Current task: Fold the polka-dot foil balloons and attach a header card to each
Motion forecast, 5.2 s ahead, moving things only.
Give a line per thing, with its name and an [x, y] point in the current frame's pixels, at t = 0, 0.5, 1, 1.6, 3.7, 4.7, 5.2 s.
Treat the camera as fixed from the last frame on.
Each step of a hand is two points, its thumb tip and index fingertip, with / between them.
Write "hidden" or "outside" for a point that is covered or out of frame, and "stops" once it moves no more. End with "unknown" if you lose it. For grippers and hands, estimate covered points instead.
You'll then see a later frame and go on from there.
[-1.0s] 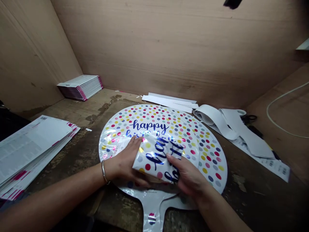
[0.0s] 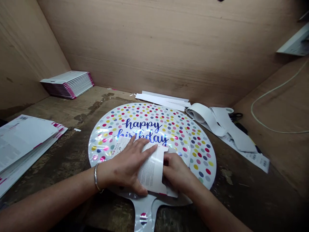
white printed card sleeve: [147, 168] [147, 157] [149, 155] [149, 155] [146, 157] [152, 148] [150, 145]
left hand: [143, 195]/[156, 147] [142, 181]/[153, 158] [136, 174]/[144, 163] [137, 175]/[144, 162] [131, 172]/[139, 161] [147, 184]/[147, 167] [145, 169]/[147, 169]
right hand: [161, 165]/[160, 169] [165, 173]/[159, 162] [154, 166]/[152, 169] [148, 170]/[144, 172] unknown

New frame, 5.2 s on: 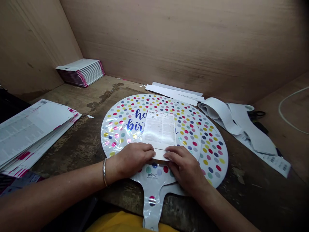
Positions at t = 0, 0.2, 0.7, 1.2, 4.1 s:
white printed card sleeve: [160, 136] [162, 133] [159, 132] [165, 129] hidden
left hand: [154, 158]/[155, 158] [155, 153]/[152, 155] [152, 149]/[151, 127] [162, 146]/[160, 140] [125, 112]/[127, 112]
right hand: [170, 160]/[164, 157] [168, 152]/[168, 157] [166, 144]/[172, 139] [186, 152]/[180, 141] [162, 138]/[157, 144]

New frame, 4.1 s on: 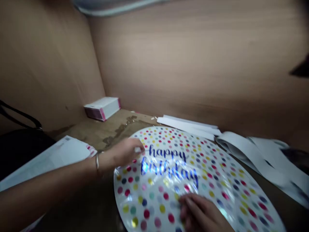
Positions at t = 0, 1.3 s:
polka-dot happy birthday foil balloon: [169, 173] [174, 182]
left hand: [141, 152]/[142, 152] outside
right hand: [185, 194]/[178, 200] outside

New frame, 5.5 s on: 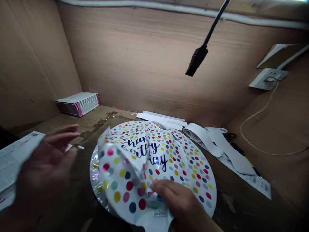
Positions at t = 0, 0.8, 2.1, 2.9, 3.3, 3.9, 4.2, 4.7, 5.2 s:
polka-dot happy birthday foil balloon: [142, 164] [141, 165] [147, 161] [145, 157] [145, 149] [144, 154] [145, 153] [148, 149] [146, 152]
right hand: [161, 203]/[153, 186] [143, 197]/[139, 201] [164, 207]/[148, 200] [186, 178]/[175, 173] [175, 153]/[180, 161] [179, 156]/[180, 161] [180, 154]/[181, 159] [152, 172]/[151, 155] [150, 182]/[150, 163]

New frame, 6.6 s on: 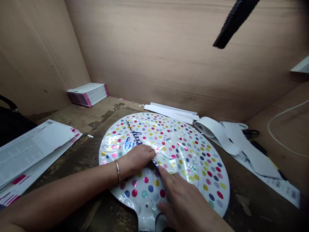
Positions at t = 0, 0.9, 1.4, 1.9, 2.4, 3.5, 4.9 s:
polka-dot happy birthday foil balloon: [159, 148] [152, 174] [146, 143] [145, 151] [148, 154] [148, 156] [156, 163]
left hand: [151, 157]/[153, 160] [119, 162]/[125, 162] [118, 156]/[118, 151] [122, 157]/[127, 154] [148, 165]/[148, 146] [135, 138]/[131, 139] [125, 166]/[132, 167]

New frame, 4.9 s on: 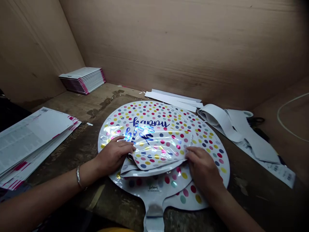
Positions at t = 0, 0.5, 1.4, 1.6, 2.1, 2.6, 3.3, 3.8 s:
polka-dot happy birthday foil balloon: [158, 150] [152, 153] [154, 141] [159, 145] [165, 143] [163, 144] [153, 159] [153, 140]
left hand: [127, 153]/[135, 154] [129, 149]/[131, 150] [138, 137]/[143, 129] [153, 145]/[156, 132] [152, 145]/[155, 131] [153, 152]/[157, 132] [139, 156]/[146, 157] [139, 146]/[140, 144]
right hand: [191, 158]/[185, 155] [179, 163]/[170, 158] [170, 145]/[173, 150] [171, 145]/[171, 145] [185, 144]/[185, 136] [162, 136]/[164, 137] [169, 162]/[156, 156] [165, 147]/[165, 149]

